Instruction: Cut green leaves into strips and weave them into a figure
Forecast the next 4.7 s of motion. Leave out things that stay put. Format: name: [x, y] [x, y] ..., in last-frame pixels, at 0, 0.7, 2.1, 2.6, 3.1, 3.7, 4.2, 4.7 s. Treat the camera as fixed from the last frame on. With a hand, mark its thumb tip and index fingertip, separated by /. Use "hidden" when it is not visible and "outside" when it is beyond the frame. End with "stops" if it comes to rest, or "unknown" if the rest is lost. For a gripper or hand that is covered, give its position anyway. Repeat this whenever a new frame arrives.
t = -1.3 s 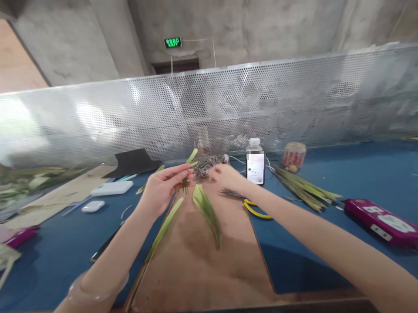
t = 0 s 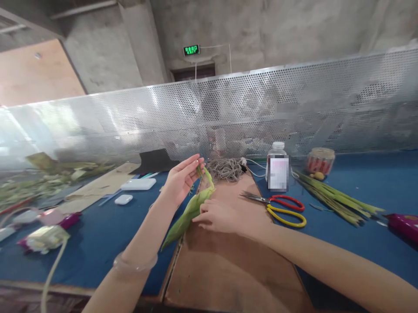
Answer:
partly woven green leaf strip: [202, 172] [203, 179] [253, 207] [251, 209] [249, 214] stops
broad tapered green leaf: [188, 216] [193, 204] [245, 243] stops
long narrow pale green leaf: [178, 224] [182, 208] hidden [179, 220] stops
left hand: [197, 163]/[198, 155] [197, 169]/[199, 163] [244, 211]/[250, 205] [247, 217]/[247, 209] [248, 214]/[259, 220] [248, 217]/[248, 228] [248, 217]/[248, 206] [249, 223]/[253, 219]
right hand: [200, 225]/[197, 224] [182, 234]/[185, 239] [255, 204]/[256, 207] [257, 208]/[260, 211] [259, 214]/[260, 215] [254, 216]/[253, 215] [258, 215]/[257, 216] [258, 213]/[259, 214]

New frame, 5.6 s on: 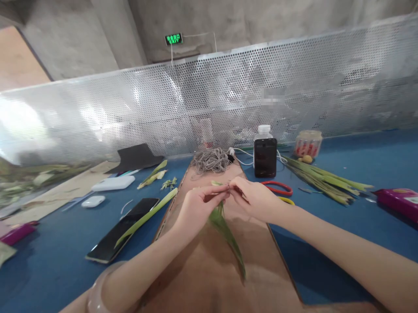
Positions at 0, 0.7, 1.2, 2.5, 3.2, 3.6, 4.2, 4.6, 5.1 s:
left hand: [228, 195]/[230, 186] [222, 190]/[227, 183] [221, 189]/[223, 180] [226, 193]/[225, 182] [231, 199]/[229, 181] [230, 201]/[224, 191] [227, 195]/[220, 187] [232, 199]/[222, 185] [231, 207]/[226, 200]
right hand: [234, 192]/[233, 194] [233, 206]/[230, 205] [230, 203]/[230, 203] [233, 180]/[233, 190] [232, 189]/[229, 193] [228, 192]/[229, 195] [233, 188]/[229, 190] [232, 190]/[231, 194] [233, 199]/[219, 190]

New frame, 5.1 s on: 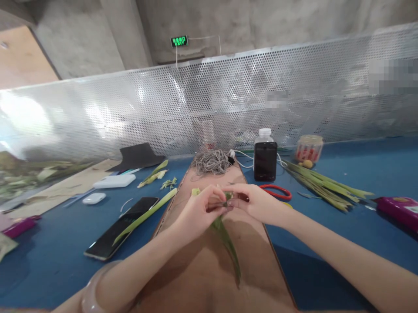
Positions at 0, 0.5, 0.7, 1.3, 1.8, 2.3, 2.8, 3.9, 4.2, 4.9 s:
partly woven green leaf strip: [227, 198] [229, 195] [229, 194] [230, 191] [228, 189] [226, 187] [225, 189] [225, 191] [224, 194] [226, 196]
left hand: [228, 209]/[224, 202] [227, 207]/[224, 201] [225, 206]/[225, 204] [227, 197]/[227, 188] [226, 195]/[228, 187] [226, 192]/[226, 182] [225, 195]/[228, 188] [223, 201]/[231, 198] [223, 199]/[228, 204] [227, 202]/[231, 204]
right hand: [230, 201]/[217, 192] [233, 199]/[226, 199] [231, 198]/[226, 198] [230, 191]/[227, 192] [231, 189]/[225, 185] [234, 189]/[223, 176] [233, 189]/[221, 179] [232, 195]/[217, 186] [231, 195]/[217, 185] [233, 197]/[219, 188]

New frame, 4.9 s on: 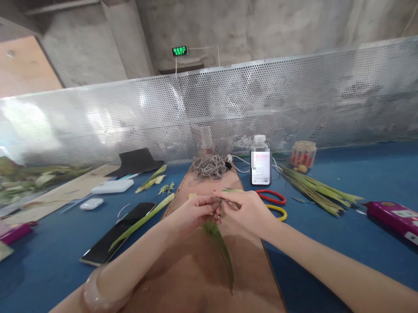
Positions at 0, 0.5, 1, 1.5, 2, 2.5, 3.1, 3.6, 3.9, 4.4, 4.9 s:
partly woven green leaf strip: [221, 201] [219, 201] [222, 198] [224, 199] [223, 201] [223, 197] [226, 210] [228, 211] [232, 214] [233, 211] [226, 200]
left hand: [221, 206]/[225, 209] [219, 202]/[220, 197] [215, 202]/[223, 203] [217, 208]/[221, 212] [216, 215]/[221, 217] [217, 211]/[220, 216] [222, 214]/[218, 218] [216, 212]/[217, 214] [218, 213]/[221, 214] [221, 205]/[220, 201] [223, 203]/[221, 207]
right hand: [227, 202]/[214, 193] [228, 201]/[216, 196] [229, 203]/[216, 191] [224, 207]/[215, 193] [231, 208]/[216, 193] [231, 207]/[212, 199] [232, 202]/[214, 188] [226, 203]/[214, 189] [226, 206]/[213, 190] [227, 200]/[223, 192] [233, 204]/[222, 198]

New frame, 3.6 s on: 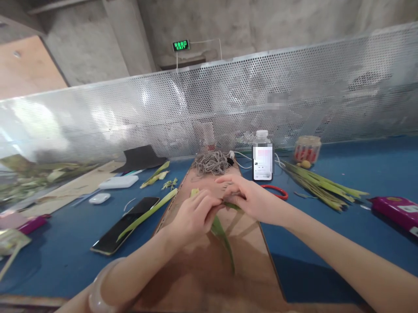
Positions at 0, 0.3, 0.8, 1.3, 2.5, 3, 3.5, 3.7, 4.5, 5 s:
partly woven green leaf strip: [229, 205] [232, 208] [234, 205] [227, 194] [223, 198] [219, 197] [220, 190] [220, 189] [221, 193] [221, 192]
left hand: [218, 206]/[219, 208] [219, 207]/[222, 207] [222, 199]/[222, 195] [224, 198]/[223, 202] [227, 201]/[223, 208] [222, 194]/[218, 204] [221, 193]/[221, 199] [221, 196]/[222, 201] [221, 196]/[217, 204] [219, 195]/[217, 203]
right hand: [227, 198]/[215, 183] [226, 200]/[214, 184] [228, 194]/[224, 187] [234, 198]/[223, 192] [230, 194]/[227, 206] [230, 208]/[223, 213] [226, 203]/[219, 210] [227, 205]/[221, 215] [225, 205]/[224, 215] [224, 207]/[219, 215]

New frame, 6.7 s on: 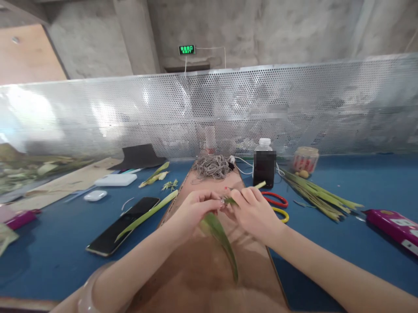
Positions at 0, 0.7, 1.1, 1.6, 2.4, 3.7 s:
partly woven green leaf strip: [229, 200] [230, 201] [233, 201] [222, 207] [227, 202] [228, 196]
left hand: [225, 204]/[225, 208] [227, 207]/[231, 211] [232, 204]/[233, 207] [227, 202]/[225, 204] stops
right hand: [230, 205]/[228, 202] [229, 194]/[226, 194] [234, 194]/[229, 205] [233, 206]/[223, 207] [229, 210]/[222, 212] [230, 210]/[231, 219]

